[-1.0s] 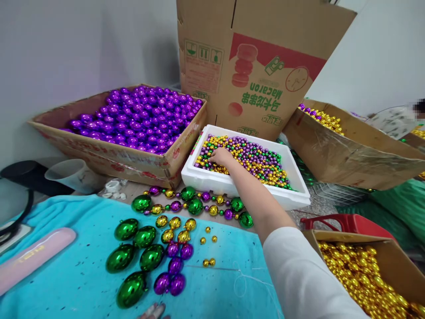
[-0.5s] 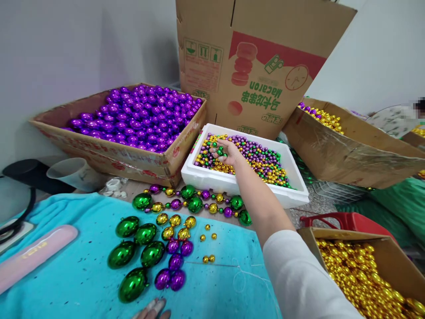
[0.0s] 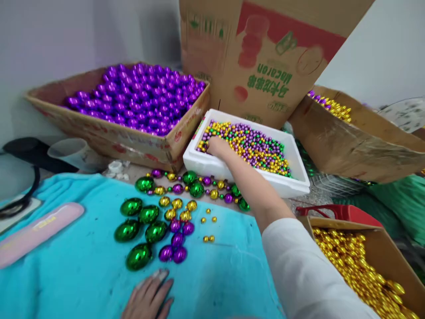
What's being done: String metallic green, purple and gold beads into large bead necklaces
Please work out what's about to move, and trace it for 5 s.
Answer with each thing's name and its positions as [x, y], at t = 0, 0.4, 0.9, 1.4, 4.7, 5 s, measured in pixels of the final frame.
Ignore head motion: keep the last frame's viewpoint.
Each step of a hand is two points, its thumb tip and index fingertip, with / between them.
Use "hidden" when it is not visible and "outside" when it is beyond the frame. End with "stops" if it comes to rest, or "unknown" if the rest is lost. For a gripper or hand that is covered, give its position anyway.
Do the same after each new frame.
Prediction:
bunch of small green beads: [224, 172] [223, 209] [217, 218] [219, 224] stops
right hand: [209, 148]/[210, 146] [215, 213]/[213, 208] [219, 212]/[218, 209] [223, 211]/[218, 208] [249, 149]/[253, 155] [241, 158]/[240, 155]

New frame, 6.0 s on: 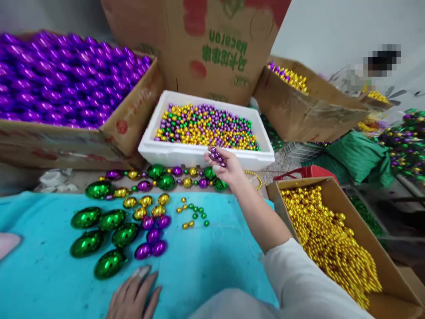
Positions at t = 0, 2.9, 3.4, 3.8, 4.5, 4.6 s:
bunch of small purple beads: [217, 157] [207, 205] stops
right hand: [216, 148]/[211, 150] [296, 220]/[294, 217] outside outside [246, 241]/[240, 239] [229, 236]/[223, 234]

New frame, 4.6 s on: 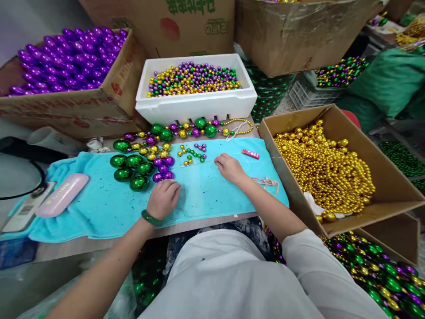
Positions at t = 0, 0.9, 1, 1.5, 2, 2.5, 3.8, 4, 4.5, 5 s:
long needle with thread: [199, 164] [217, 119] [217, 121] [225, 164] [212, 165] [205, 176] [207, 181] [200, 178] [202, 179] [192, 180]
small green bead: hidden hidden hidden hidden [191, 157] [182, 163] [194, 174] [206, 179] [214, 185] [211, 188]
purple oval bead: [157, 177] [157, 177] [157, 177] [157, 177] [157, 177] [157, 177] [157, 177] [158, 177] [159, 176] [165, 167]
left hand: [179, 190]/[181, 187] [178, 160]/[181, 159] [185, 160]/[188, 159] [205, 163]/[205, 161] [189, 156]/[193, 153] [179, 162]/[183, 158] [189, 174]/[187, 164] [162, 175]/[163, 168] [162, 175]/[158, 170] [160, 164]/[163, 164]
right hand: [218, 162]/[214, 163] [220, 147]/[224, 149] [221, 149]/[225, 151] [229, 169]/[229, 169] [231, 178]/[231, 180] [225, 185]/[225, 188] [222, 186]/[224, 189] [220, 187]/[222, 189] [218, 186]/[218, 189] [215, 189]/[216, 192]

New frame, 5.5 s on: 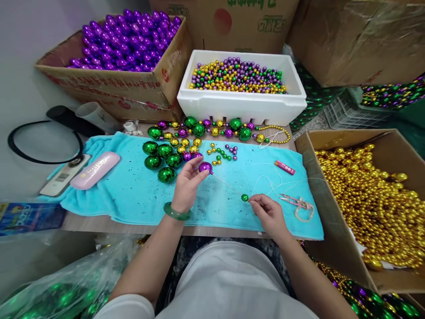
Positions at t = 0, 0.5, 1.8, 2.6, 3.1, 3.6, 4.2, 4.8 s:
long needle with thread: [231, 188] [232, 186] [237, 186] [237, 179] [233, 180] [233, 181] [227, 181] [222, 183]
small green bead: [244, 198] [246, 196] [247, 193] [255, 192] [249, 193] [248, 194] [241, 193] [237, 195]
purple oval bead: [205, 168] [214, 172] [229, 176] [246, 185] [239, 185] [238, 186] [233, 185] [229, 189]
small gold bead: hidden hidden hidden [217, 158] [213, 163] [212, 162] [225, 179] [221, 183]
left hand: [208, 170]/[203, 158] [217, 176]/[206, 156] [233, 185]/[222, 158] [216, 160]/[218, 157] [212, 162]/[214, 156] [212, 163]/[211, 155] [228, 180]/[227, 176] [176, 174]/[164, 169]
right hand: [251, 201]/[248, 204] [250, 198]/[249, 201] [250, 194]/[249, 197] [259, 194]/[257, 197] [255, 195]/[253, 198] [254, 196]/[253, 199] [242, 195]/[244, 198] [240, 198]/[241, 201]

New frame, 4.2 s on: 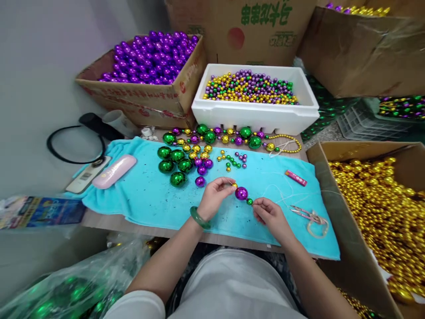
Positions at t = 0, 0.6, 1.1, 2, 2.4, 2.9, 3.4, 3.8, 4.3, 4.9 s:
long needle with thread: [236, 189] [231, 191] [222, 195] [227, 195] [232, 198] [233, 198] [233, 190] [243, 186] [224, 181] [223, 167]
small green bead: [250, 201] [245, 204] [243, 209] [245, 208] [247, 209] [248, 208] [249, 202] [266, 190] [274, 188] [274, 188]
purple oval bead: [242, 193] [236, 197] [232, 203] [235, 202] [239, 204] [240, 204] [241, 197] [257, 188] [260, 185] [266, 179]
small gold bead: [234, 187] [230, 190] [224, 196] [227, 195] [234, 199] [237, 199] [236, 192] [247, 186] hidden hidden
large green oval bead: [177, 179] [175, 177] [194, 179] [211, 187] [218, 194] [220, 194] [221, 185] [235, 183] [242, 182] [252, 182]
left hand: [237, 188]/[237, 184] [186, 179]/[175, 173] [199, 183]/[194, 170] [212, 188]/[204, 178] [224, 210]/[208, 178] [228, 209]/[211, 177] [222, 192]/[217, 176] [224, 178]/[223, 178] [215, 170]/[214, 172] [202, 148]/[201, 151]
right hand: [251, 204]/[253, 207] [249, 207]/[250, 210] [247, 212]/[248, 216] [250, 212]/[249, 215] [249, 211]/[249, 212] [248, 208]/[249, 210] [252, 201]/[250, 197] [269, 188]/[267, 187] [230, 184]/[224, 180] [238, 181]/[238, 182]

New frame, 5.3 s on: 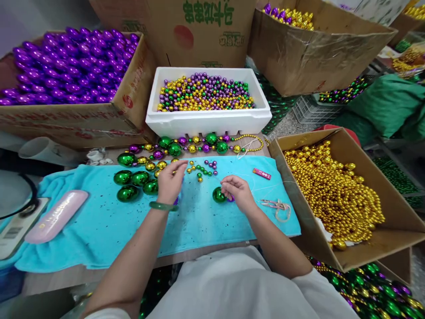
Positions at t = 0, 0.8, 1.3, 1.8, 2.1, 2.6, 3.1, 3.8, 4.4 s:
long needle with thread: [204, 173] [221, 175] [209, 186] [207, 185] [206, 177] [204, 165] [215, 150] [222, 165] [206, 180]
small purple bead: hidden [201, 163] [181, 166] [189, 173] [223, 180] [225, 176] [228, 171] [229, 175] [220, 188]
left hand: [186, 164]/[187, 162] [199, 161]/[202, 160] [178, 166]/[180, 163] [190, 175]/[183, 161] [181, 176]/[181, 173] [189, 182]/[191, 180] [192, 181]/[194, 181] [177, 162]/[177, 160] [166, 157]/[171, 158]
right hand: [222, 184]/[221, 184] [234, 189]/[233, 189] [225, 196]/[225, 197] [221, 194]/[222, 196] [226, 186]/[227, 187] [214, 170]/[216, 170] [231, 175]/[232, 175] [231, 179]/[233, 180] [224, 191]/[224, 193]

